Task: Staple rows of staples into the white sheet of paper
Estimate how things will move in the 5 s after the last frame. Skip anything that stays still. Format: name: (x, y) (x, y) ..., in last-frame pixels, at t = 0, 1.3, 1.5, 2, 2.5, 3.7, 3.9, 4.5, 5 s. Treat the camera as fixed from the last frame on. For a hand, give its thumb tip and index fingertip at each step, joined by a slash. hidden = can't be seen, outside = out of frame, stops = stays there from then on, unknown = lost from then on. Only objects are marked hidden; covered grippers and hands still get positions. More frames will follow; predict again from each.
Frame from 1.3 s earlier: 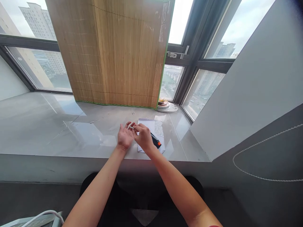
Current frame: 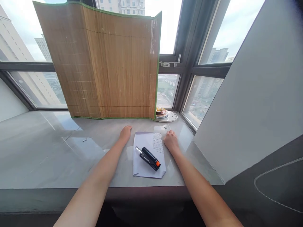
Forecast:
black stapler with orange button: (150, 158) (149, 156) (149, 153) (152, 149) (151, 150) (147, 151) (147, 148) (144, 150) (167, 152)
white sheet of paper: (149, 154) (149, 154) (149, 154) (149, 154) (149, 154) (149, 154) (149, 154) (149, 156) (170, 158)
left hand: (133, 129)/(133, 129) (133, 139)/(132, 137) (134, 141)/(132, 138) (140, 149)/(140, 145) (142, 151)/(141, 150) (142, 153)/(141, 147) (140, 146)/(137, 143) (133, 136)/(132, 139) (132, 135)/(133, 139)
right hand: (169, 136)/(166, 136) (151, 163)/(147, 151) (151, 158)/(146, 147) (152, 154)/(148, 145) (152, 154)/(147, 145) (147, 155)/(144, 147) (147, 152)/(144, 144) (146, 156)/(143, 146) (173, 145)/(168, 140)

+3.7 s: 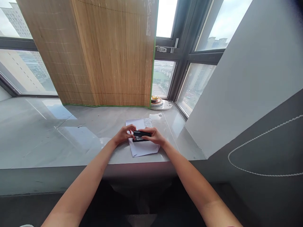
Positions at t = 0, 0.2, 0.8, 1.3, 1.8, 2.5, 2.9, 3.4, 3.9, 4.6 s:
black stapler with orange button: (141, 136) (141, 133) (139, 135) (160, 137) (160, 137) (160, 137) (160, 137) (160, 137) (160, 137) (163, 127)
white sheet of paper: (143, 138) (143, 138) (143, 139) (162, 141) (161, 139) (115, 142) (120, 141) (140, 140) stops
left hand: (137, 137)/(135, 131) (134, 131)/(132, 128) (128, 122)/(127, 125) (127, 121)/(128, 125) (123, 121)/(125, 125) (85, 131)/(91, 131) (86, 131)/(92, 132) (118, 129)/(119, 125) (123, 131)/(125, 127) (124, 132)/(125, 128)
right hand: (141, 137)/(138, 131) (141, 135)/(138, 128) (140, 139)/(137, 131) (165, 129)/(161, 125) (151, 122)/(156, 117) (109, 123)/(114, 115) (114, 131)/(111, 127) (133, 130)/(128, 126) (135, 122)/(133, 125) (161, 128)/(158, 125)

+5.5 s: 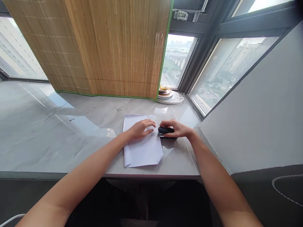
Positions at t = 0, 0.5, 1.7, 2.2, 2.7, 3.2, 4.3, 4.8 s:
black stapler with orange button: (166, 132) (165, 129) (161, 129) (158, 128) (155, 129) (155, 129) (154, 132) (168, 129)
left hand: (154, 130)/(157, 129) (149, 143)/(158, 134) (150, 149)/(161, 138) (147, 149)/(158, 139) (148, 148)/(158, 138) (148, 148)/(158, 139) (148, 148)/(156, 140) (147, 147)/(157, 133)
right hand: (164, 136)/(161, 130) (163, 134)/(162, 132) (160, 134)/(153, 128) (157, 132)/(152, 126) (154, 129)/(151, 129) (154, 130)/(151, 131) (152, 133)/(153, 134) (168, 134)/(168, 131)

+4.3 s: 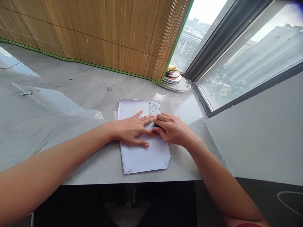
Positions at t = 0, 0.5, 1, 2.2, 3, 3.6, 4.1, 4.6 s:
black stapler with orange button: (160, 127) (177, 125) (173, 108) (142, 116) (141, 103) (145, 120) (146, 124) (146, 124)
small strip of staples: hidden hidden hidden hidden hidden (126, 99) (132, 103) hidden
left hand: (148, 147)/(158, 136) (147, 145)/(160, 128) (149, 119)/(156, 114) (121, 91)/(127, 93) (124, 88)/(133, 92) (130, 91)/(133, 88) (126, 80)/(147, 92) (111, 91)/(117, 85)
right hand: (155, 127)/(156, 129) (174, 130)/(174, 126) (169, 107)/(175, 112) (149, 118)/(144, 112) (143, 111)/(134, 110) (141, 124)/(140, 116) (136, 120)/(129, 111) (173, 100)/(171, 100)

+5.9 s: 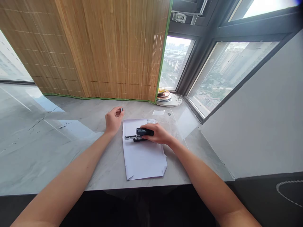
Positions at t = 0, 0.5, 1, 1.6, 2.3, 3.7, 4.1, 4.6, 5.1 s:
black stapler with orange button: (143, 134) (151, 122) (151, 122) (149, 124) (150, 124) (165, 137) (169, 137) stops
white sheet of paper: (144, 149) (144, 149) (144, 149) (144, 149) (144, 149) (172, 152) (176, 150) (160, 146) (122, 150)
small strip of staples: (122, 110) (128, 112) (130, 112) hidden hidden hidden hidden hidden hidden
left hand: (123, 112)/(123, 107) (129, 113)/(132, 111) (130, 112)/(132, 111) (141, 124)/(142, 123) (141, 126)/(142, 125) (124, 109)/(123, 118) (122, 109)/(117, 119) (108, 103)/(105, 115) (100, 101)/(100, 115)
right hand: (143, 136)/(140, 130) (150, 123)/(150, 119) (150, 123)/(150, 119) (147, 126)/(146, 121) (149, 127)/(148, 122) (161, 139)/(160, 132) (171, 120)/(169, 120) (147, 119)/(153, 111) (113, 118)/(121, 108)

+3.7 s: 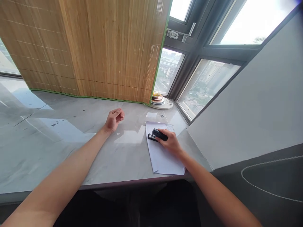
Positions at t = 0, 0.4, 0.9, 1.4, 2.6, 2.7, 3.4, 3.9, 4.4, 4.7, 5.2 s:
black stapler with orange button: (158, 136) (161, 136) (161, 136) (161, 136) (131, 133) (133, 133) (148, 128) (164, 123) (164, 129) (165, 133) (165, 136)
white sheet of paper: (164, 149) (167, 147) (153, 145) (117, 149) (138, 145) (140, 145) stops
left hand: (122, 109)/(120, 117) (120, 108)/(114, 118) (107, 103)/(103, 114) (98, 100)/(98, 114) (115, 107)/(121, 110) (116, 108)/(123, 112) (129, 117)/(133, 123) (138, 134)/(140, 125) (139, 134)/(145, 127) (143, 142)/(151, 138) (144, 145)/(156, 140)
right hand: (155, 137)/(154, 131) (164, 121)/(162, 120) (142, 119)/(147, 113) (109, 117)/(117, 108) (136, 138)/(134, 136) (138, 138)/(137, 136) (149, 130)/(148, 125) (164, 126)/(164, 124) (162, 131)/(161, 129) (164, 136)/(162, 133) (159, 132)/(160, 136)

